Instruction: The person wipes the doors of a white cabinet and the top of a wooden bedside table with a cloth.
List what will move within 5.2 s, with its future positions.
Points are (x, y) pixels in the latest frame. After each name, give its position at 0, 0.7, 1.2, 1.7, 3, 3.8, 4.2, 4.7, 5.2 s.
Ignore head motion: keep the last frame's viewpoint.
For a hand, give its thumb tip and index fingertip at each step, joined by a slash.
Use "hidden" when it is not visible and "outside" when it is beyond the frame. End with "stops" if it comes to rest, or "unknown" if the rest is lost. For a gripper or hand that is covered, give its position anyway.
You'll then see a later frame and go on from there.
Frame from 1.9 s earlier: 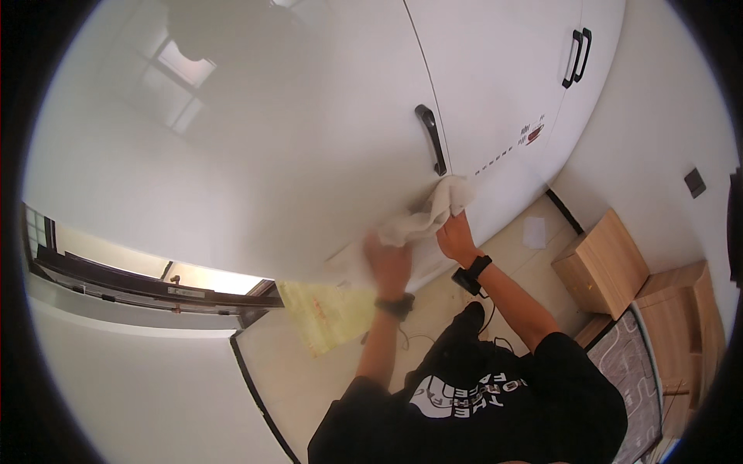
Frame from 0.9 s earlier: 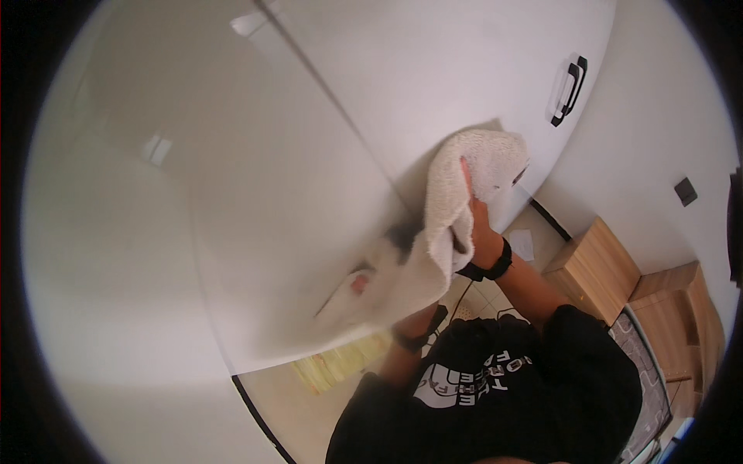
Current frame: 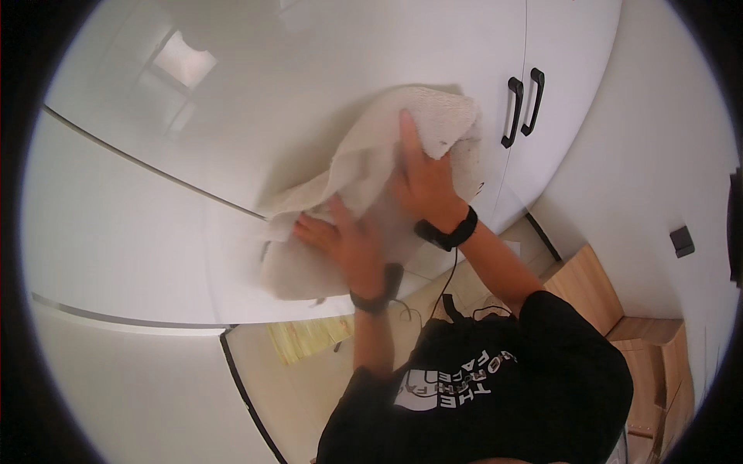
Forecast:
off-white cloth: (369, 186) (422, 175) (439, 201) (457, 146) (491, 130) (487, 167) (510, 143) (500, 177) (484, 189)
left hand: (359, 210)/(328, 197) (411, 194)/(397, 173) (438, 219)/(429, 202) (453, 172)/(441, 152) (495, 166)/(500, 134) (481, 205)/(481, 185) (497, 194)/(507, 177) (483, 206)/(494, 189) (471, 220)/(480, 206)
right hand: (386, 167)/(393, 120) (450, 157)/(465, 113) (463, 185)/(472, 150) (477, 135)/(502, 94) (508, 142)/(502, 123) (502, 168)/(508, 137) (534, 123)/(550, 99) (512, 154)/(525, 136) (502, 174)/(504, 167)

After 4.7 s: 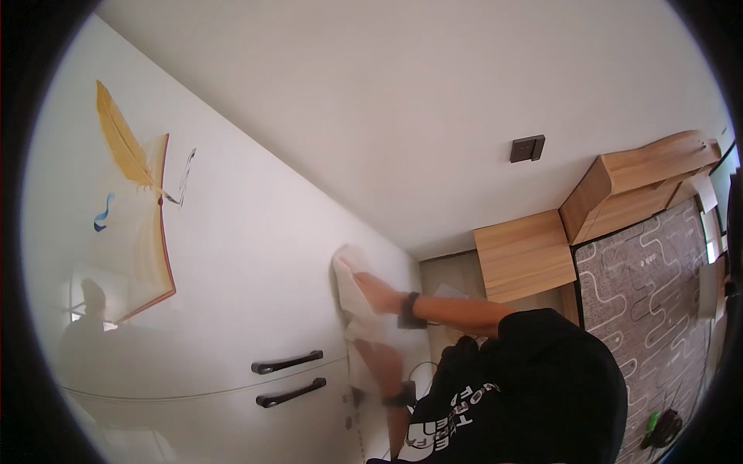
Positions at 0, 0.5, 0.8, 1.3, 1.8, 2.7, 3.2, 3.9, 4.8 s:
off-white cloth: (365, 320) (369, 334) (360, 335) (370, 382) (351, 352) (359, 374) (379, 413) outside outside
left hand: (383, 346)/(372, 330) (390, 358)/(382, 345) (384, 366)/(375, 359) (391, 408)/(362, 415) (371, 379)/(354, 374) (377, 401)/(353, 399) (398, 428)/(372, 436) outside outside
right hand: (348, 298)/(338, 273) (363, 310)/(358, 302) (348, 313)/(340, 295) (377, 366)/(356, 351) (360, 328)/(358, 324) (374, 350)/(360, 345) (388, 389)/(362, 387) (404, 450)/(377, 453) outside

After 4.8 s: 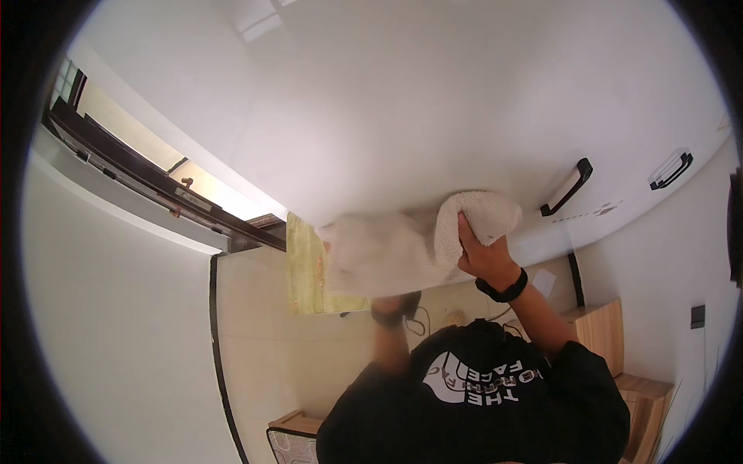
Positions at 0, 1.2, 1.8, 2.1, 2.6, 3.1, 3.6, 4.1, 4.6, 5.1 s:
off-white cloth: (412, 247) (410, 246) (412, 225) (392, 190) (402, 218) (412, 221) (393, 205) (384, 224) (395, 225) (402, 224)
left hand: (403, 256)/(387, 240) (385, 239)/(369, 225) (378, 216)/(368, 200) (349, 203)/(346, 187) (375, 218)/(377, 207) (391, 191)/(396, 173) (394, 209)/(399, 188) (381, 208)/(374, 181) (357, 224)/(335, 195) (373, 225)/(333, 201)
right hand: (459, 240)/(451, 217) (456, 243)/(455, 214) (452, 234)/(457, 195) (430, 224)/(443, 177) (425, 239)/(445, 207) (410, 249)/(443, 220) (382, 235)/(408, 207) (392, 246)/(416, 220) (395, 216)/(411, 192) (424, 226)/(435, 211)

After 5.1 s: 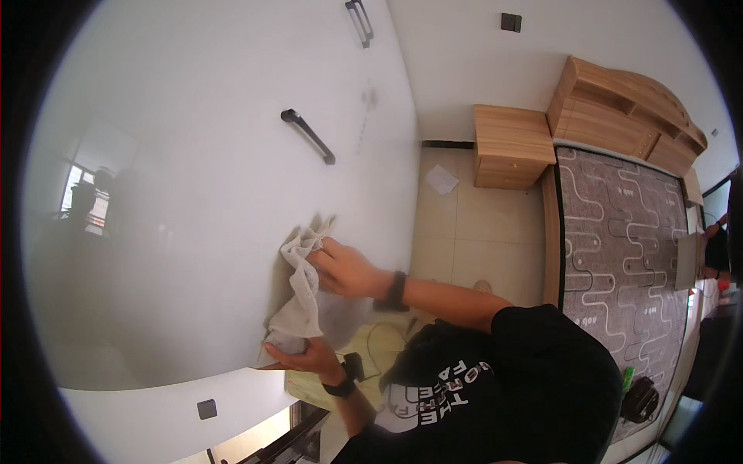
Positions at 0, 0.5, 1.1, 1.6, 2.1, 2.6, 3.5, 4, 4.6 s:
off-white cloth: (304, 296) (284, 290) (355, 250) (376, 186) (353, 89) (369, 112) (335, 120) (341, 138) (354, 185)
left hand: (298, 322)/(260, 346) (286, 314)/(258, 336) (352, 260)/(338, 258) (376, 202)/(363, 198) (361, 110)/(351, 104) (364, 142)/(352, 129) (335, 149)/(306, 161) (343, 160)/(317, 149) (357, 228)/(337, 216)
right hand: (314, 277)/(302, 262) (306, 270)/(295, 258) (387, 227)/(359, 210) (400, 162)/(383, 151) (342, 85)/(345, 55) (355, 94)/(344, 82) (353, 100)/(332, 84) (355, 111)/(334, 98) (360, 163)/(345, 162)

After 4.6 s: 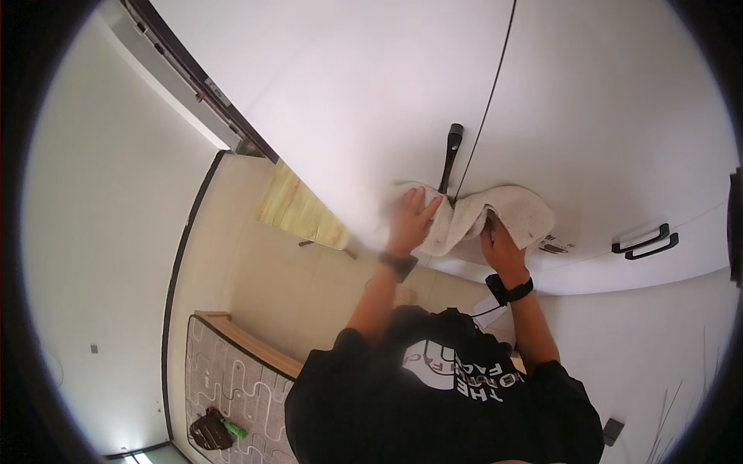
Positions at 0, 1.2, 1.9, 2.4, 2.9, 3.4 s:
off-white cloth: (467, 218) (415, 203) (419, 208) (422, 208) (428, 213) (469, 198)
left hand: (428, 217)/(437, 197) (385, 191)/(353, 166) (377, 232)/(347, 179) (379, 194)/(360, 168) (379, 211)/(381, 185) (416, 202)/(415, 162)
right hand: (486, 226)/(488, 211) (444, 236)/(446, 221) (433, 208)/(467, 177) (433, 185)/(488, 175) (439, 198)/(481, 179) (484, 179)/(537, 165)

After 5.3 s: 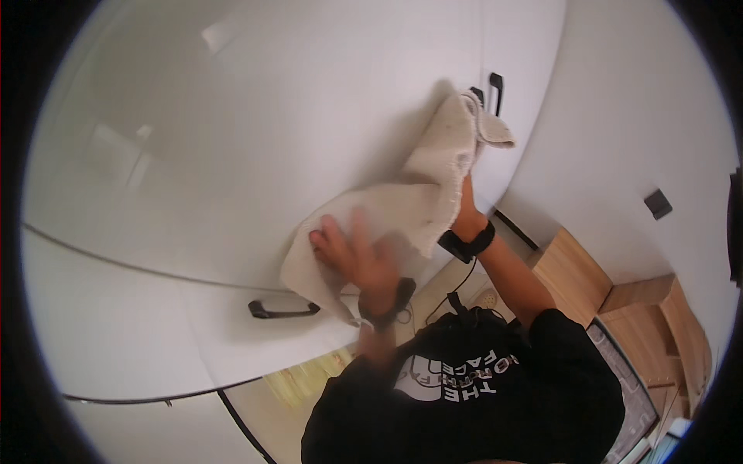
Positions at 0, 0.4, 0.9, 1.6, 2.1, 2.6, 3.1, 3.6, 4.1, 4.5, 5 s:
off-white cloth: (402, 209) (406, 219) (414, 218) (417, 198) (400, 222) (359, 259) (319, 244) (302, 240) (307, 243) (314, 245) (284, 232)
left hand: (372, 238)/(360, 213) (382, 245)/(359, 227) (380, 233)/(367, 214) (401, 220)/(396, 200) (386, 243)/(370, 241) (347, 252)/(316, 258) (290, 253)/(261, 265) (276, 251)/(235, 267) (285, 269)/(256, 271) (292, 265)/(263, 267) (264, 251)/(238, 253)
right hand: (424, 183)/(429, 155) (424, 193)/(420, 166) (415, 212)/(414, 185) (421, 192)/(416, 167) (407, 216)/(397, 206) (394, 252)/(381, 249) (349, 231)/(334, 207) (336, 228)/(325, 201) (334, 233)/(324, 215) (335, 232)/(325, 212) (318, 222)/(307, 201)

